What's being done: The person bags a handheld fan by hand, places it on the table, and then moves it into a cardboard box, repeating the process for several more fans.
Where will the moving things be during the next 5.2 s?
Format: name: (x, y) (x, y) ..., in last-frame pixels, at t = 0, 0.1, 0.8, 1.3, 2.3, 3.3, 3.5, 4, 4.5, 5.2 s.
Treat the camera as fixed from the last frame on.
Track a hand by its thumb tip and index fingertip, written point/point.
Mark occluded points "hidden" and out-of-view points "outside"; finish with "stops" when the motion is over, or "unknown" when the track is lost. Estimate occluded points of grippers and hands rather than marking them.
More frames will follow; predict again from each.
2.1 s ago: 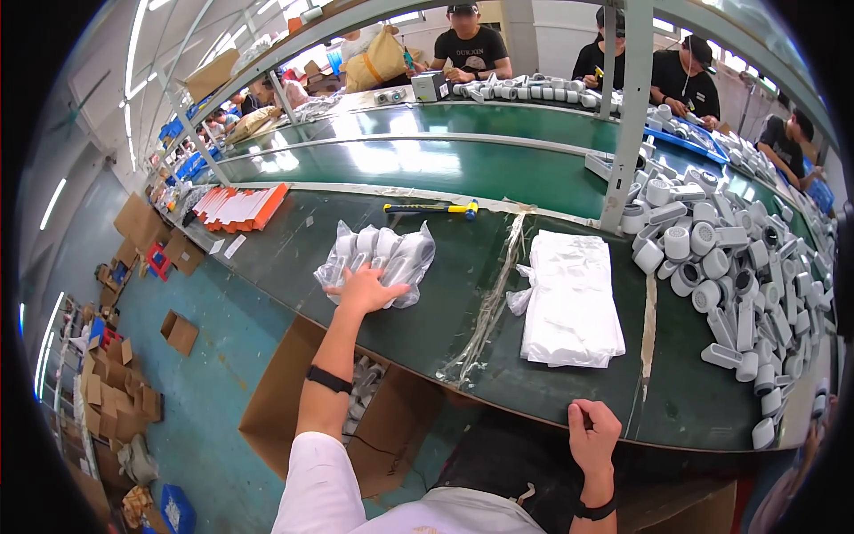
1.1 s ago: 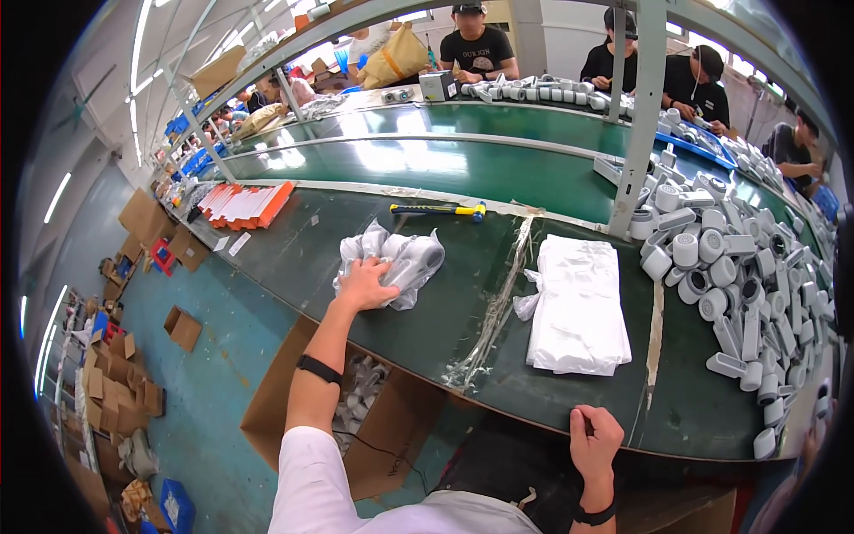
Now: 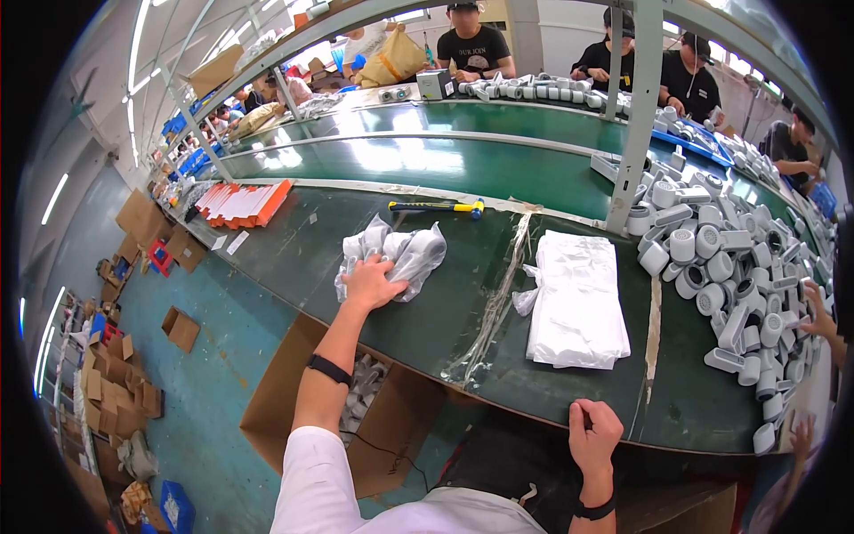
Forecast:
bunch of bagged white fans: (394, 259) (393, 259) (359, 254) (285, 382) (323, 435) hidden hidden hidden hidden hidden
white handheld fan: (737, 316) (737, 316) (737, 316) (737, 316) (737, 316) (737, 316) (737, 316) (754, 312) (666, 372) (658, 373)
left hand: (405, 288)/(392, 272) (403, 287)/(390, 272) (372, 287)/(354, 277) (308, 402)/(290, 402) (337, 437)/(330, 440) (470, 339)/(470, 328) (464, 336)/(463, 326) (466, 333)/(466, 325) (557, 354)/(559, 342) (569, 347)/(568, 330)

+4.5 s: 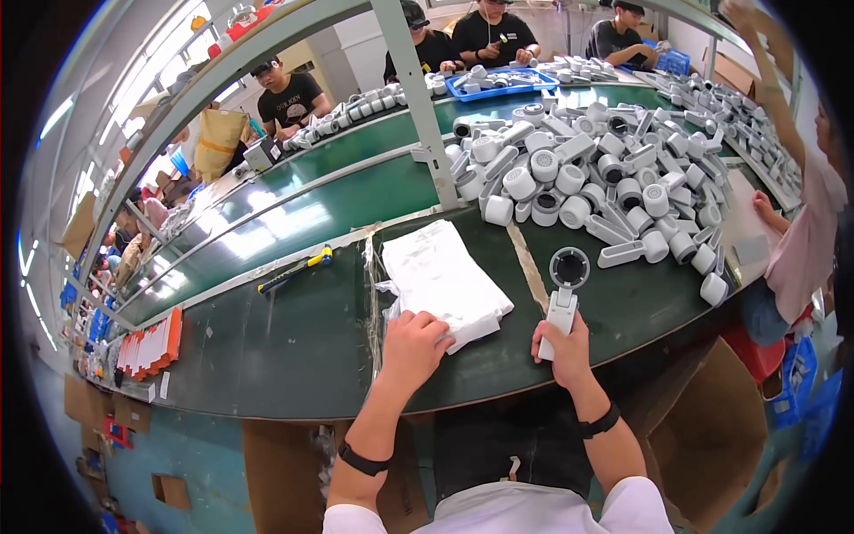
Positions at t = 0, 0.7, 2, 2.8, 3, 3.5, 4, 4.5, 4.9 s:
white handheld fan: (563, 299) (556, 304) (479, 371) (474, 340) (476, 334) (476, 329) (483, 323) (471, 313) (450, 324)
clear plastic bag: (446, 283) (446, 282) (448, 297) (464, 325) (473, 325) (482, 315) (473, 307) (471, 304) (447, 316)
left hand: (451, 340)/(445, 330) (453, 330)/(443, 316) (441, 322)/(441, 318) (479, 361)/(478, 351) (486, 362)/(484, 354) (501, 388)/(506, 382) (443, 345)/(447, 338) (469, 368)/(471, 368) (458, 365)/(448, 337)
right hand: (542, 323)/(548, 308) (534, 329)/(542, 312) (496, 393)/(495, 323) (488, 368)/(501, 318) (487, 366)/(506, 313) (491, 349)/(512, 303) (497, 325)/(488, 325) (493, 313)/(492, 319) (475, 334)/(478, 329)

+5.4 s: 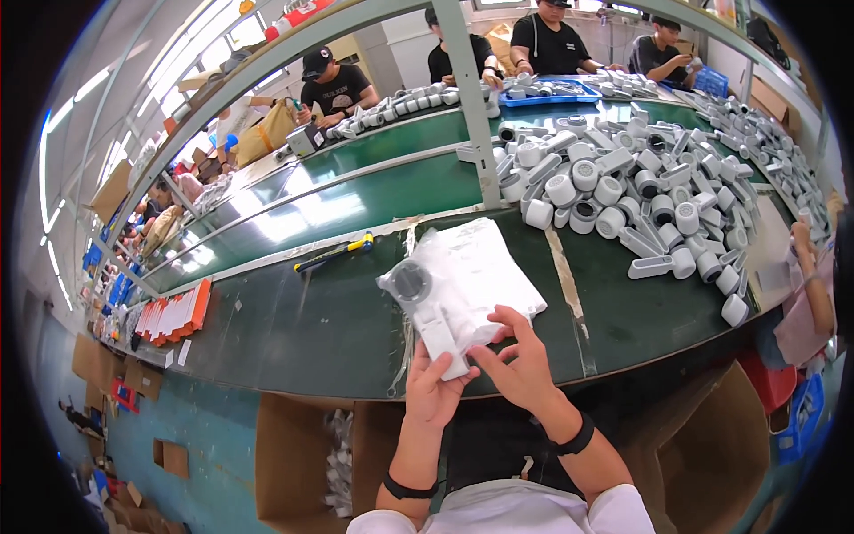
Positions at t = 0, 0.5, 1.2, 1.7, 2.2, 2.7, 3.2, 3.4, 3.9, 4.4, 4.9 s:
white handheld fan: (427, 314) (442, 326) (415, 323) (338, 331) (318, 315) stops
clear plastic bag: (434, 307) (458, 310) (438, 308) (339, 327) (318, 314) stops
left hand: (444, 352)/(437, 322) (455, 364)/(459, 326) (440, 358)/(436, 325) (355, 364)/(336, 343) (329, 340)/(309, 323) (330, 353)/(311, 333) (325, 348)/(316, 337) (320, 346)/(317, 340) (313, 353)/(309, 348) (312, 359)/(306, 354) (375, 351)/(369, 343)
right hand: (480, 340)/(490, 314) (520, 331)/(520, 308) (516, 343)/(512, 329) (521, 356)/(516, 350) (523, 355)/(520, 353) (523, 359)/(521, 356) (520, 362)/(519, 357) stops

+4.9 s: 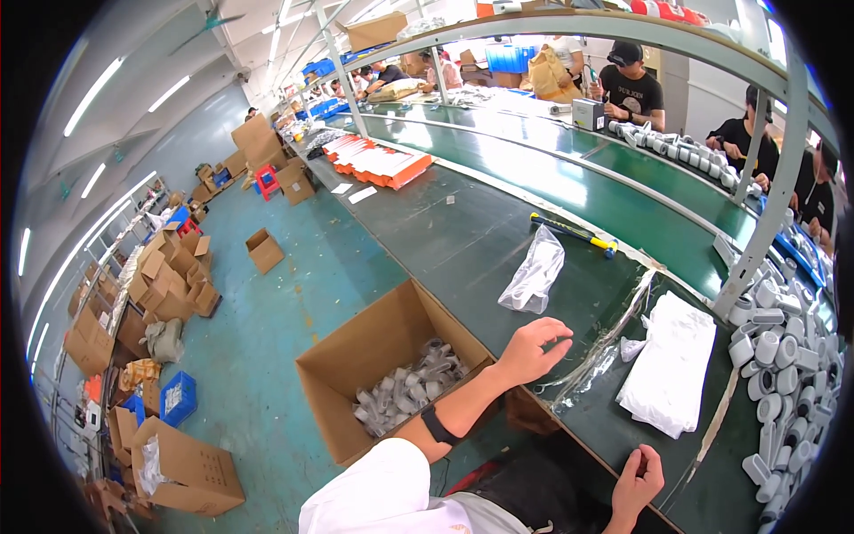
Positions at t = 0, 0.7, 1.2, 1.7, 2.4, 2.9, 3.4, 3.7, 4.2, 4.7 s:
white handheld fan: hidden hidden hidden hidden hidden (694, 489) (645, 452) (712, 457) (705, 451) (707, 450)
left hand: (567, 344)/(568, 333) (571, 353)/(572, 341) (576, 355)/(578, 344) (548, 345)/(549, 339) (547, 339)/(548, 335) (596, 430)/(614, 408) (623, 483)/(643, 457) (635, 430)/(654, 402) (643, 397)/(645, 392) (642, 416)/(656, 391)

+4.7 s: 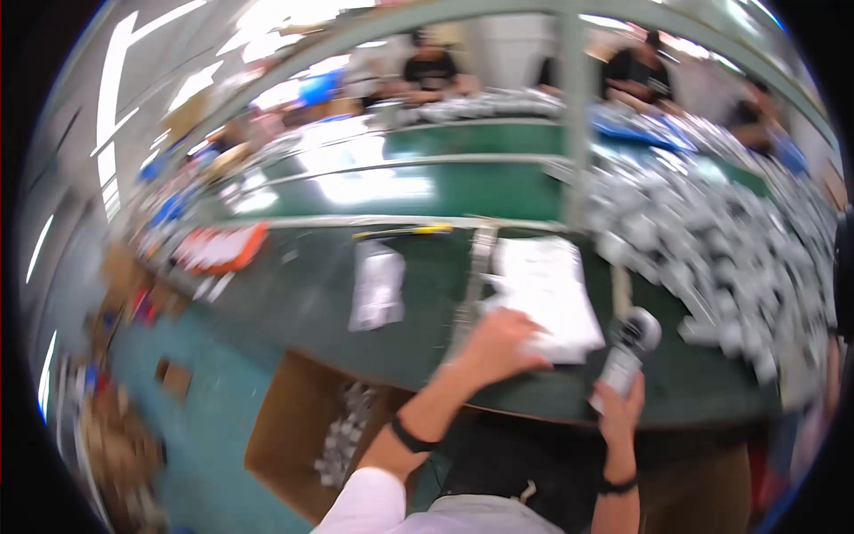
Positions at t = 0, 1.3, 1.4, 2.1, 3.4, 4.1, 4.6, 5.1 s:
clear plastic bag: (544, 295) (545, 296) (545, 296) (545, 295) (548, 296) (548, 298) (551, 303) (560, 315)
left hand: (541, 359)/(542, 332) (551, 329)/(549, 326) (552, 328)/(553, 323) (556, 334)/(555, 330) (560, 328)/(559, 324) (567, 332)/(563, 330) (575, 348)/(572, 344) (592, 372)/(591, 368)
right hand: (602, 384)/(618, 365) (609, 376)/(632, 354) (609, 377)/(631, 355) (610, 377)/(630, 356) (618, 375)/(637, 354) (608, 377)/(632, 356) (608, 377)/(633, 356) (599, 374)/(626, 351)

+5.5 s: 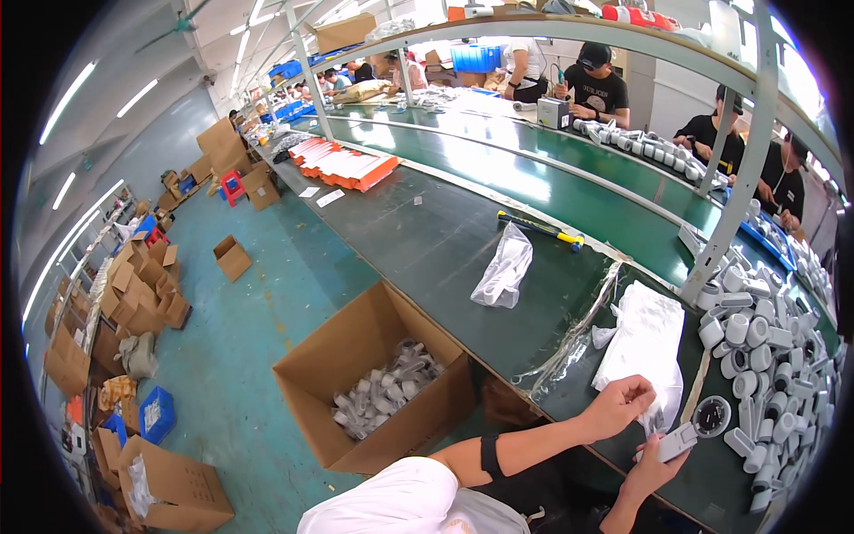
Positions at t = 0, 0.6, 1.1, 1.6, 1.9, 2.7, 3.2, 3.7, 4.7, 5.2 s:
white handheld fan: (690, 431) (646, 470) (627, 441) (640, 442) (653, 420) (666, 410) (681, 414) (667, 413) (475, 278) (454, 264)
clear plastic bag: (654, 371) (652, 388) (653, 386) (646, 371) (655, 373) (671, 382) (679, 409) (667, 409) (478, 282) (457, 266)
left hand: (654, 398)/(654, 401) (644, 394)/(642, 391) (632, 399)/(636, 394) (643, 420)/(640, 416) (643, 416)/(644, 408) (649, 442)/(658, 435) (627, 478)/(639, 471) (643, 440)/(659, 419) (478, 312)/(466, 289) (454, 282)/(438, 267)
right hand: (657, 437)/(684, 429) (629, 493)/(654, 465) (626, 468)/(651, 427) (636, 455)/(662, 418) (647, 437)/(668, 411) (660, 429)/(686, 416) (667, 432)/(687, 419) (654, 431)/(669, 420) (630, 435)/(629, 433) (628, 436)/(628, 435)

